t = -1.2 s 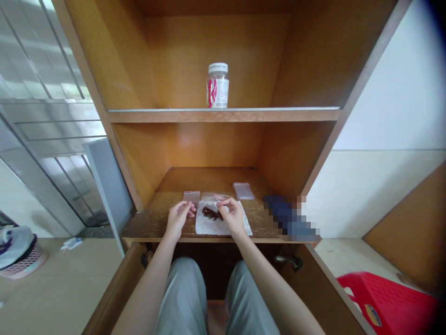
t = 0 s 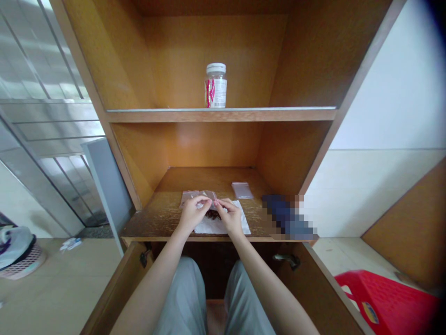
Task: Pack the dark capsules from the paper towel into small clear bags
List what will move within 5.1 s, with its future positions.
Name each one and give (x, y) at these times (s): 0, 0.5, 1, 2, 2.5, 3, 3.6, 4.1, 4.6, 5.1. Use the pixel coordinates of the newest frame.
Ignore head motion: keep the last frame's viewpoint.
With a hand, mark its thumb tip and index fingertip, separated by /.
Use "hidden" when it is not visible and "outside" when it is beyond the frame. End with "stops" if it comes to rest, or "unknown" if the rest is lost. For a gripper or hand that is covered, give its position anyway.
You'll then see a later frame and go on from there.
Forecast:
small clear zip bag: (202, 199) (199, 199) (199, 199) (205, 203) (203, 207) (201, 207) (195, 208) stops
left hand: (212, 202)/(213, 201) (211, 202)/(214, 203) (212, 205)/(216, 208) (212, 208)/(212, 211) (207, 211)/(213, 200) (205, 216)/(209, 198) (202, 213)/(198, 204) stops
right hand: (216, 204)/(213, 201) (213, 207)/(210, 199) (214, 207)/(212, 208) (216, 207)/(214, 206) (207, 213)/(207, 201) (208, 212)/(207, 203) (218, 206)/(212, 204) (224, 202)/(220, 199) (219, 208)/(221, 208) (216, 202)/(216, 204)

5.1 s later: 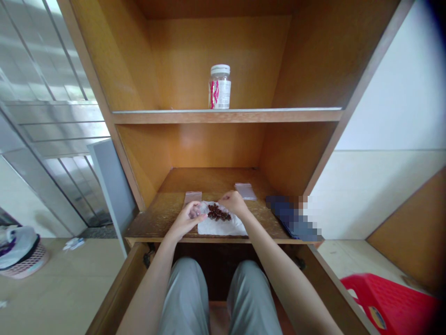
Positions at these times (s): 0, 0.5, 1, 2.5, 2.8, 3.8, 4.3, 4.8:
right hand: (220, 203)/(219, 205) (214, 202)/(212, 205) (220, 214)/(218, 215) (220, 209)/(221, 210) (209, 204)/(208, 206) (219, 213)/(219, 214) (220, 214)/(221, 214) (211, 201)/(211, 204)

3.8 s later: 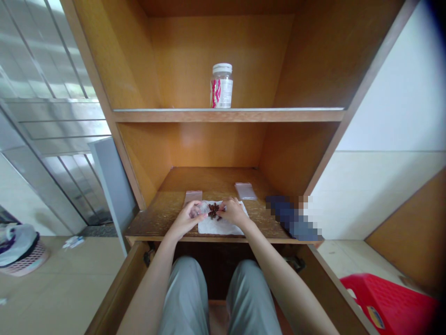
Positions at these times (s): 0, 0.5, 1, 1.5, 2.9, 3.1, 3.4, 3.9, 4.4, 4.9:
small clear zip bag: (199, 209) (199, 209) (200, 209) (199, 209) (200, 209) (199, 208) (201, 210) (201, 216) (211, 210) (212, 209)
left hand: (206, 215)/(203, 205) (206, 216)/(204, 206) (206, 215)/(203, 206) (206, 215)/(203, 206) (206, 215)/(203, 205) (206, 215)/(203, 204) (202, 209)/(201, 204) (201, 210)/(200, 211) (203, 214)/(202, 217) (202, 213)/(201, 215)
right hand: (219, 212)/(220, 213) (220, 213)/(221, 213) (212, 200)/(212, 203) (216, 202)/(215, 204) (210, 203)/(210, 203) (205, 206)/(204, 209) (209, 206)/(208, 209) (211, 204)/(208, 206) (222, 199)/(220, 199) (224, 198)/(222, 196)

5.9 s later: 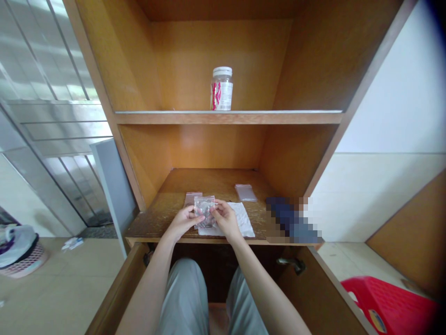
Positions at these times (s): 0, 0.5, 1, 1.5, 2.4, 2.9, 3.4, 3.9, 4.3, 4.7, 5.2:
small clear zip bag: (204, 211) (204, 214) (204, 222) (205, 225) (207, 226) (203, 231) (204, 233) (205, 232) (205, 229) (207, 226) (205, 222)
left hand: (204, 217)/(202, 216) (203, 213)/(204, 215) (201, 212)/(203, 213) (201, 212)/(203, 214) (201, 212)/(203, 215) (202, 215)/(204, 216) (204, 217)/(205, 220) (203, 216)/(204, 217) (202, 214)/(204, 216) (202, 213)/(204, 215) (197, 209)/(200, 211)
right hand: (212, 210)/(213, 203) (211, 213)/(211, 206) (210, 213)/(210, 214) (212, 211)/(211, 215) (214, 211)/(211, 215) (207, 217)/(205, 217) (207, 218)/(205, 220) (209, 215)/(208, 218) (211, 213)/(209, 217) (214, 210)/(213, 216) (214, 210)/(213, 214)

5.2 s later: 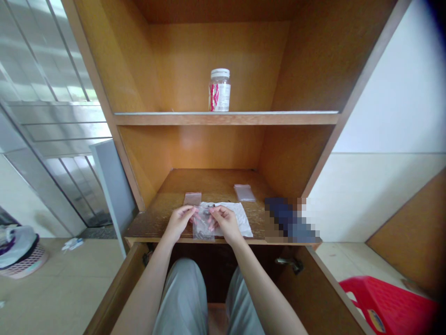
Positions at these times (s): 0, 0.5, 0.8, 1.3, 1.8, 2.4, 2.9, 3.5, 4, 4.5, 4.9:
small clear zip bag: (203, 221) (201, 211) (190, 191) (194, 196) stops
small clear zip bag: hidden hidden hidden hidden hidden (244, 192) (240, 189) (231, 187) (215, 203) (211, 202) (205, 204)
left hand: (196, 209)/(199, 211) (195, 209)/(195, 207) (193, 193)/(188, 187) (198, 199)/(193, 192) (192, 192)/(187, 187) (201, 207)/(200, 213) (200, 207)/(200, 213) (200, 207)/(199, 213) (192, 202)/(194, 207) (202, 201)/(204, 207) (214, 206)/(213, 207)
right hand: (213, 210)/(212, 214) (217, 207)/(213, 211) (217, 207)/(213, 210) (216, 207)/(212, 210) (213, 209)/(210, 212) (216, 206)/(212, 208) (239, 194)/(243, 190) (235, 191)/(234, 190) (220, 210)/(216, 212) (221, 206)/(217, 208) (217, 211)/(212, 208)

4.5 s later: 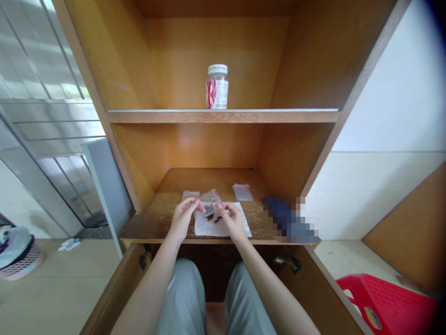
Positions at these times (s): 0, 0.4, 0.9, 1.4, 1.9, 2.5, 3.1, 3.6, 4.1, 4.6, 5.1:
small clear zip bag: (208, 202) (202, 204) (202, 203) (205, 205) (208, 205) (205, 211) (202, 212) (197, 212) stops
left hand: (199, 201)/(201, 207) (211, 207)/(211, 207) (210, 206)/(212, 209) (213, 213)/(212, 217) (211, 210)/(210, 213) (211, 218)/(213, 203) (207, 220)/(205, 204) (204, 217)/(205, 208) stops
right hand: (219, 207)/(215, 208) (215, 211)/(210, 209) (212, 213)/(209, 210) (217, 212)/(216, 215) (220, 210)/(220, 210) (211, 214)/(211, 208) (216, 208)/(212, 207) (216, 208)/(211, 208) (219, 221)/(213, 223) (214, 212)/(212, 213) (217, 208)/(214, 209)

